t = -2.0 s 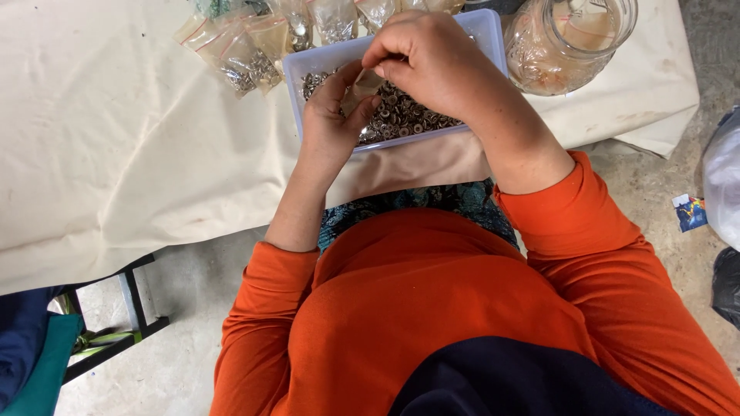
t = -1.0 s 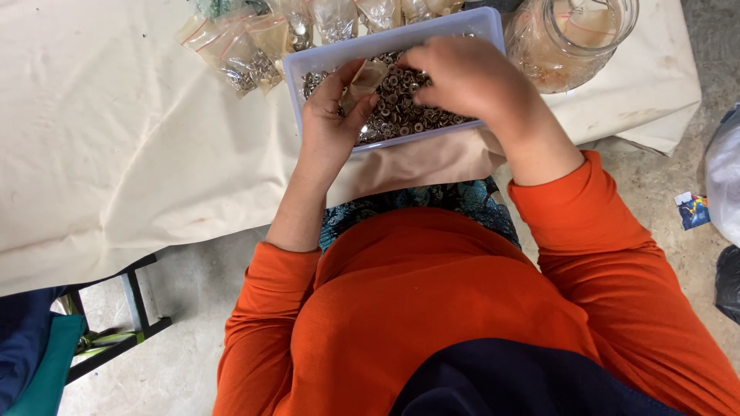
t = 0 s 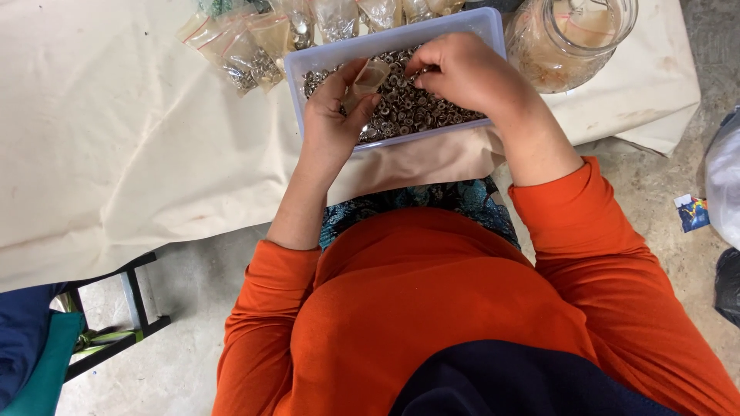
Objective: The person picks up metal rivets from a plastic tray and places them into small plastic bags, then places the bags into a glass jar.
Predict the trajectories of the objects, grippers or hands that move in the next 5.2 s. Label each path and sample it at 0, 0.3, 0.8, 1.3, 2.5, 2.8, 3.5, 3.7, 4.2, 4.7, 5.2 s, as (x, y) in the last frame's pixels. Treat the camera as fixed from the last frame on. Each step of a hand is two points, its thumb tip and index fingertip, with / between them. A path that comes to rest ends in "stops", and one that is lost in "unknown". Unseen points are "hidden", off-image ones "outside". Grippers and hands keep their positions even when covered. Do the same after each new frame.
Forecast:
right hand: (419, 81)/(407, 76) (414, 65)/(407, 62) (387, 61)/(369, 58) (382, 67)/(366, 61) (406, 83)/(395, 70) (410, 112)/(394, 104) (387, 63)/(374, 59) (376, 69)/(363, 63) (383, 57)/(368, 51) (374, 66)/(362, 64) (366, 70)/(359, 69)

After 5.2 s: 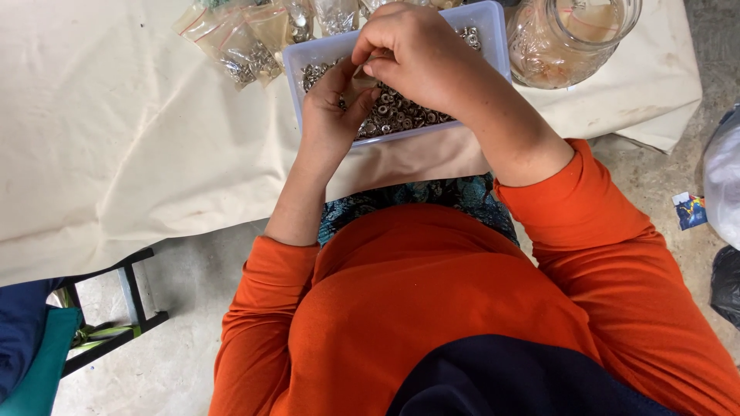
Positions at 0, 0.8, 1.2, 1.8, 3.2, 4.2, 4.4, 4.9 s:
small yellowish zip bag: (361, 82) (365, 77) (366, 76) (365, 80) (368, 77) (371, 76) (379, 96) (343, 147)
left hand: (374, 91)/(364, 57) (376, 91)/(363, 56) (376, 91)/(364, 55) (375, 92)/(364, 56) (377, 92)/(363, 57) (367, 100)/(359, 46) (389, 113)/(382, 80) (340, 155)/(335, 142)
right hand: (368, 63)/(361, 62) (418, 74)/(414, 73) (384, 46)/(377, 44) (377, 58)/(368, 54) (404, 56)/(398, 50) (381, 63)/(384, 61) (380, 65)/(380, 66) (410, 130)/(404, 92)

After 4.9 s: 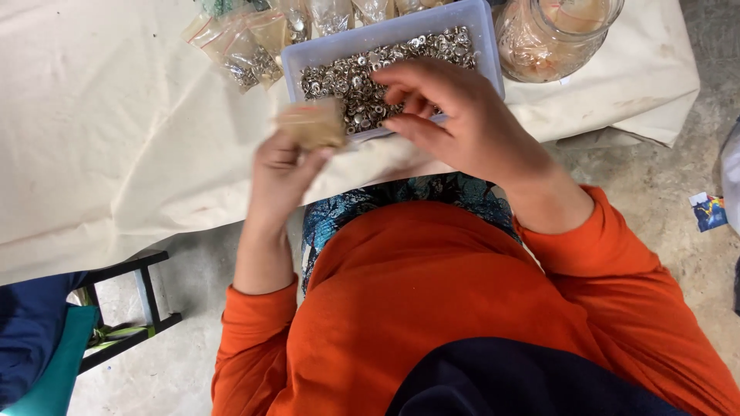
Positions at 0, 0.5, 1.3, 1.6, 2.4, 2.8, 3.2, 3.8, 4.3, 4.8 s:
small yellowish zip bag: (312, 125) (240, 64) (262, 60) stops
small clear zip bag: hidden hidden hidden hidden (556, 1) (393, 134) (389, 141) (389, 168) (392, 191) (371, 217)
left hand: (331, 148)/(325, 135) (257, 86)/(256, 84) (246, 84)/(194, 56) (238, 118)/(190, 95) (347, 146)/(336, 106) (347, 139)/(367, 107) (387, 153)/(383, 147) (396, 171)/(392, 140) (383, 197)/(390, 187) (389, 217)/(399, 203)
right hand: (391, 119)/(381, 82) (518, 143)/(518, 119) (600, 4)/(593, 1) (557, 12)/(545, 8) outside (435, 129)/(431, 120) (403, 155)/(398, 122) (399, 159)/(394, 158) (408, 184)/(405, 186) (405, 196)/(380, 196)

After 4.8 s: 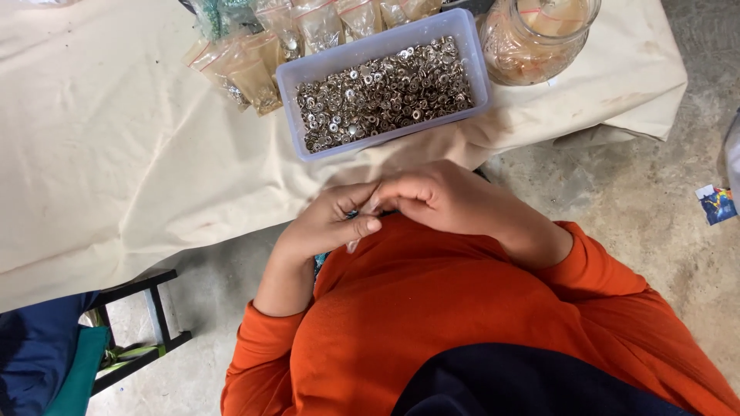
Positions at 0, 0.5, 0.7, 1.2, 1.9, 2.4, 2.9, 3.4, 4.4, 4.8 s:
small clear zip bag: (363, 222) (384, 216) (382, 214) (345, 206) (299, 196) (280, 123) (341, 92) stops
left hand: (380, 222)/(391, 208) (392, 239)/(410, 197) (394, 240)/(404, 201) (352, 224)/(359, 192) (297, 217)/(309, 172) (286, 137)/(271, 92) (361, 104)/(341, 66) (365, 107)/(350, 69) (362, 104)/(347, 70) (362, 102)/(353, 82)
right hand: (394, 200)/(370, 201) (387, 243)/(407, 241) (380, 243)/(411, 237) (351, 150)/(349, 150) (355, 109)/(358, 106) (403, 113)/(362, 82) (399, 81)/(389, 75) (360, 75)/(348, 69) (362, 66)/(347, 64) (367, 68)/(334, 73)

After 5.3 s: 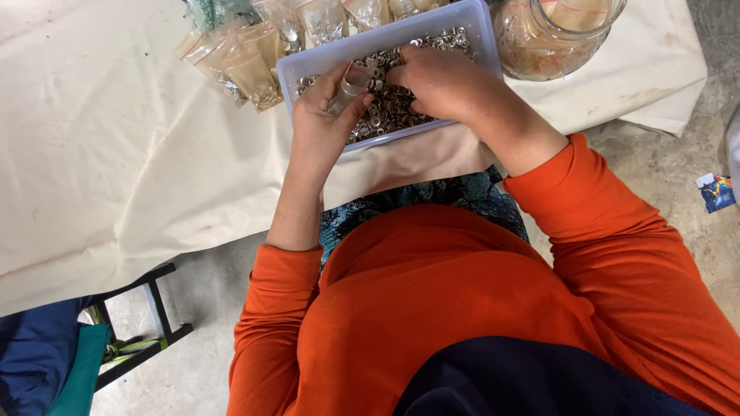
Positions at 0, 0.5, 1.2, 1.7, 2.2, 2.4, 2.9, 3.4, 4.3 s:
right hand: (417, 108)/(392, 88) (400, 62)/(397, 58) (373, 70)/(356, 56) (370, 70)/(356, 70) (369, 66)/(351, 66) (412, 103)/(385, 75) (402, 69)/(400, 66) (371, 58)/(367, 52) (363, 67)/(355, 62)

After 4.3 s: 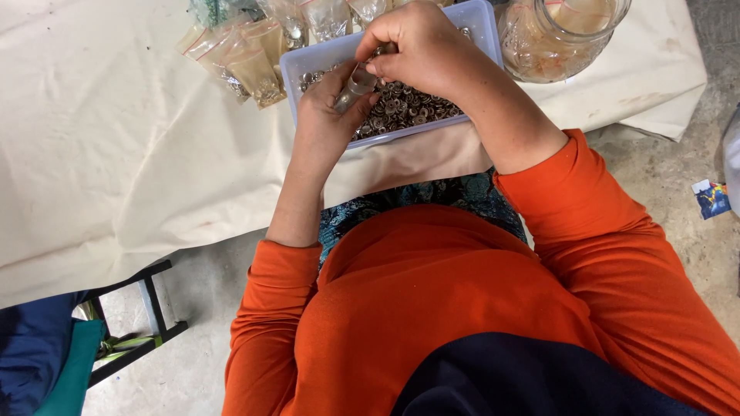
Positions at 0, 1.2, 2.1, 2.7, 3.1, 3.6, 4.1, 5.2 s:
bunch of metal rivets: hidden hidden (383, 36) (379, 41) (378, 44) (370, 60) hidden hidden
right hand: (368, 65)/(360, 60) (404, 115)/(373, 102) (374, 48)/(368, 45) (368, 51)/(363, 49) (367, 52)/(361, 50) (371, 68)/(364, 60) (378, 65)/(371, 61) (398, 68)/(396, 66)

